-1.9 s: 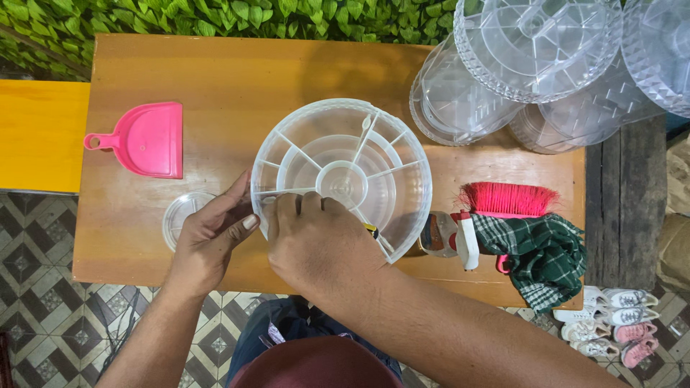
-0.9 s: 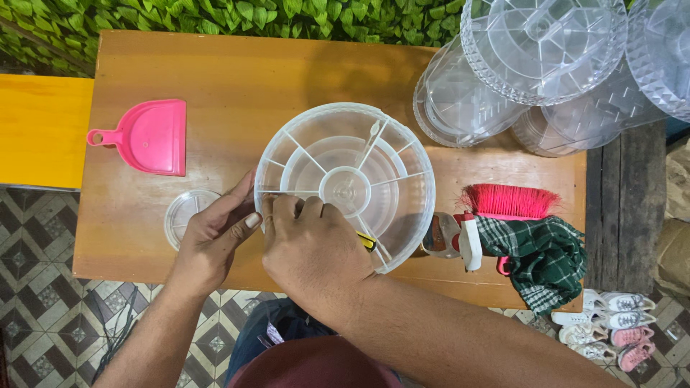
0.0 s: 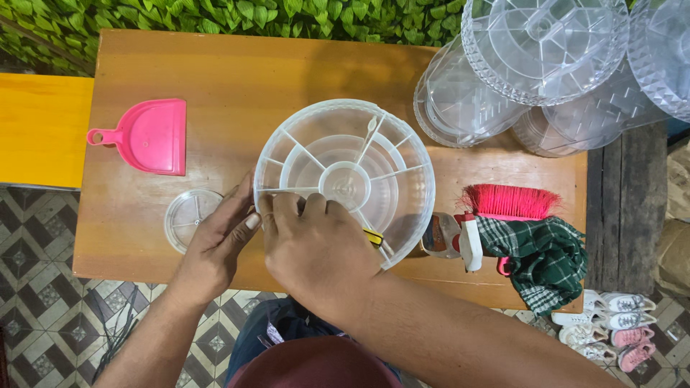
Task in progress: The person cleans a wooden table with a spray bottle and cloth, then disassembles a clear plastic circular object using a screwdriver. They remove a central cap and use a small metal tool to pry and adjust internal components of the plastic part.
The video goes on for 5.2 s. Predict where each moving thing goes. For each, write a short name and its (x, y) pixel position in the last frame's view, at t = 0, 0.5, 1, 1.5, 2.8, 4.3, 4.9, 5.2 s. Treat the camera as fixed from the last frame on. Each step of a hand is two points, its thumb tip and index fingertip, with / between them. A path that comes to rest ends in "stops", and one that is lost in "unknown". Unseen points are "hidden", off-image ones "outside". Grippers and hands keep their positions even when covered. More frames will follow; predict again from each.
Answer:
clear plastic spoked cylinder: (344, 183) (345, 184) (341, 185) (345, 186) (339, 195) (336, 196) stops
yellow and black screwdriver: (371, 237) (367, 233) (361, 233) hidden (276, 223) stops
left hand: (257, 224)/(259, 176) (258, 224)/(260, 173) (254, 224)/(256, 174) (260, 231)/(258, 178) (252, 231)/(254, 197) (251, 238)/(251, 201) (251, 239)/(251, 205) (252, 232)/(249, 198)
right hand: (289, 230)/(279, 190) (297, 244)/(297, 219) (302, 252)/(299, 227) (316, 270)/(320, 246) (303, 281)/(297, 235) (308, 291)/(303, 243) (315, 290)/(299, 237) (304, 287)/(286, 227)

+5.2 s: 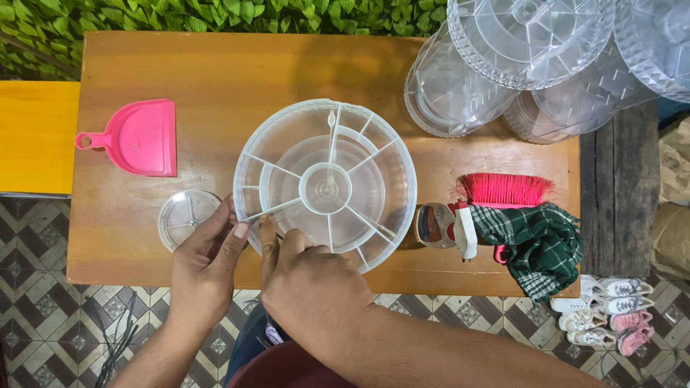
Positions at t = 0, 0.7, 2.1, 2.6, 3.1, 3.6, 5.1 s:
clear plastic spoked cylinder: (325, 188) (335, 187) (280, 165) (286, 167) (287, 165) (295, 163) (291, 158)
yellow and black screwdriver: (264, 220) hidden hidden (292, 195) (283, 197) (376, 181) (376, 232)
left hand: (244, 228)/(241, 194) (256, 225)/(248, 208) (231, 263)/(242, 256) (243, 255)/(263, 245) (246, 256)/(267, 249) (69, 133)/(122, 112) (220, 213)/(199, 176)
right hand: (299, 282)/(278, 221) (398, 227)/(428, 195) (347, 159)/(370, 148) (314, 228)/(321, 215) (318, 236)/(321, 221) (384, 115)/(367, 103) (378, 197)/(371, 157)

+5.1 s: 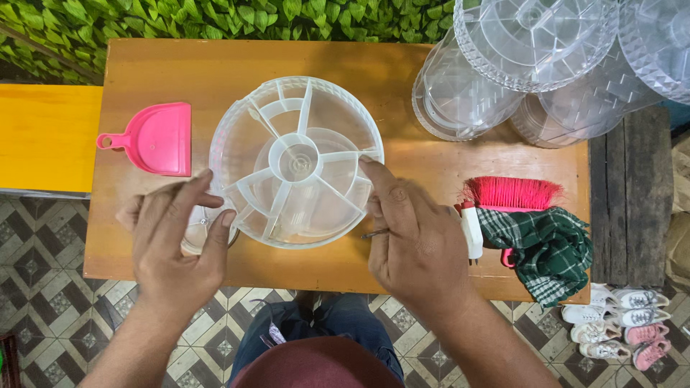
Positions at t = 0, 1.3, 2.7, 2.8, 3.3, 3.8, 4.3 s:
yellow and black screwdriver: (376, 234) (170, 201) (226, 225) (234, 274) (247, 271) (253, 279) (282, 281)
left hand: (228, 214)/(210, 179) (156, 206)/(175, 229) (239, 221)/(249, 229) (244, 227)/(261, 235) (242, 224)/(274, 246) (246, 231)/(272, 254) (269, 236)/(299, 256)
right hand: (379, 200)/(372, 162) (283, 239)/(283, 234) (312, 254)/(301, 241) (314, 253)/(298, 238) (293, 251)/(300, 239) (287, 250)/(307, 246) (318, 233)/(327, 228)

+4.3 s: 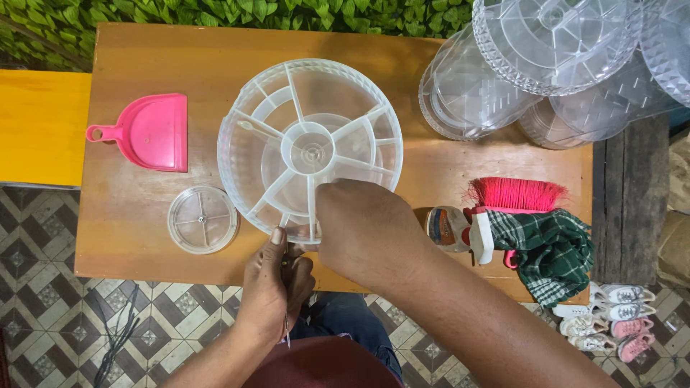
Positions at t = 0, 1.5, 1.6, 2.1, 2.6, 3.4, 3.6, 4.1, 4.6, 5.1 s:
clear plastic spoked cylinder: (310, 151) (317, 146) (318, 145) (315, 146) (315, 146) (300, 153) (296, 157) (295, 148) stops
yellow and black screwdriver: (287, 278) (284, 272) (274, 267) (299, 277) (355, 244) (357, 241) (358, 243) (356, 229) (387, 221) (417, 213)
left hand: (274, 231)/(304, 252) (267, 227)/(305, 248) (259, 236)/(301, 261) (291, 305)/(302, 269) (284, 274)/(296, 256) (301, 248)/(301, 172) (305, 251)/(299, 177) (303, 236)/(296, 163) (293, 227)/(297, 154) (287, 231)/(296, 159)
right hand: (326, 231)/(336, 225) (311, 235)/(343, 221) (328, 217)/(341, 215) (297, 293)/(301, 261) (344, 264)/(334, 230) (392, 278)/(391, 260) (393, 285)/(394, 262) (394, 285)/(405, 276) (363, 260)/(356, 252) (348, 266)/(325, 250)

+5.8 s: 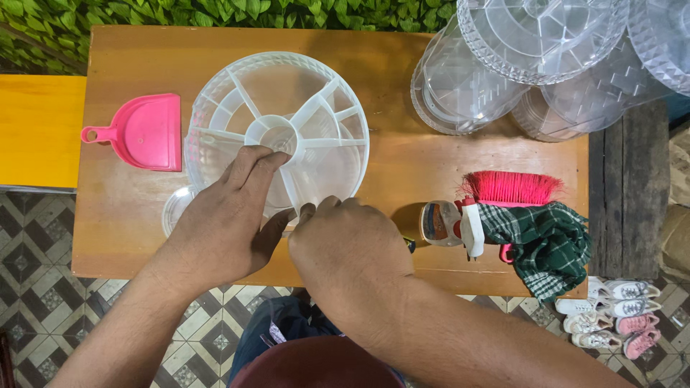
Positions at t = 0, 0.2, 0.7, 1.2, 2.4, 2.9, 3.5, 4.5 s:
clear plastic spoked cylinder: (277, 143) (277, 144) (280, 141) (283, 148) (289, 146) (311, 144) stops
yellow and black screwdriver: (408, 245) (405, 258) (416, 275) (423, 275) hidden hidden (141, 154) (184, 142)
left hand: (284, 222)/(283, 154) (286, 221)/(283, 155) (291, 218)/(285, 154) (290, 225)/(288, 160) (265, 212)/(262, 206) (205, 202)/(209, 212) (127, 161)/(132, 175) (153, 151)/(148, 158)
right hand: (328, 261)/(326, 232) (324, 256)/(325, 222) (336, 261)/(324, 213) (337, 265)/(328, 224) (314, 252)/(267, 192) (261, 235)/(217, 182) (136, 177)/(149, 159) (181, 148)/(186, 141)

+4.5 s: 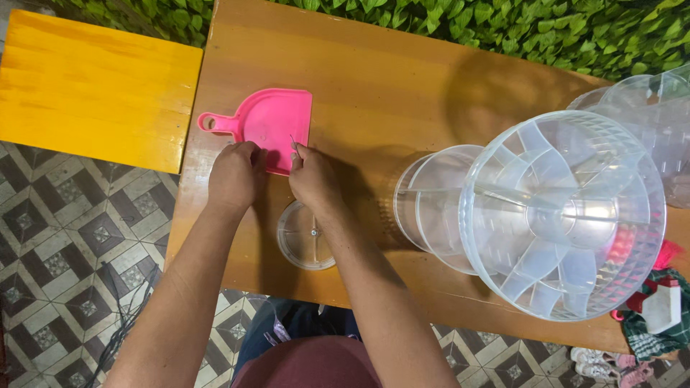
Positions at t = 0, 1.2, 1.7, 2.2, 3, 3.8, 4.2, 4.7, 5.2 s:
clear plastic spoked cylinder: (544, 213) (520, 214) (500, 130) (599, 165) (617, 204) (667, 213) (671, 210) (680, 202) (681, 206)
yellow and black screwdriver: (294, 148) (406, 261) (457, 271) (549, 288) (609, 160) (631, 228) (591, 210) hidden hidden
left hand: (265, 153)/(255, 159) (372, 216)/(369, 204) (422, 164)/(427, 151) (455, 141)/(468, 98) (461, 178)/(446, 162) (474, 191)/(453, 188) (456, 192)/(453, 190) (470, 191)/(456, 191) (472, 195)/(457, 195)
right hand: (294, 155)/(294, 146) (415, 266)/(420, 247) (419, 224)/(422, 208) (542, 291)/(552, 289) (613, 180)/(597, 170) (547, 221)/(549, 199) (516, 226)/(511, 224) (525, 231)/(521, 228) (527, 234)/(529, 235)

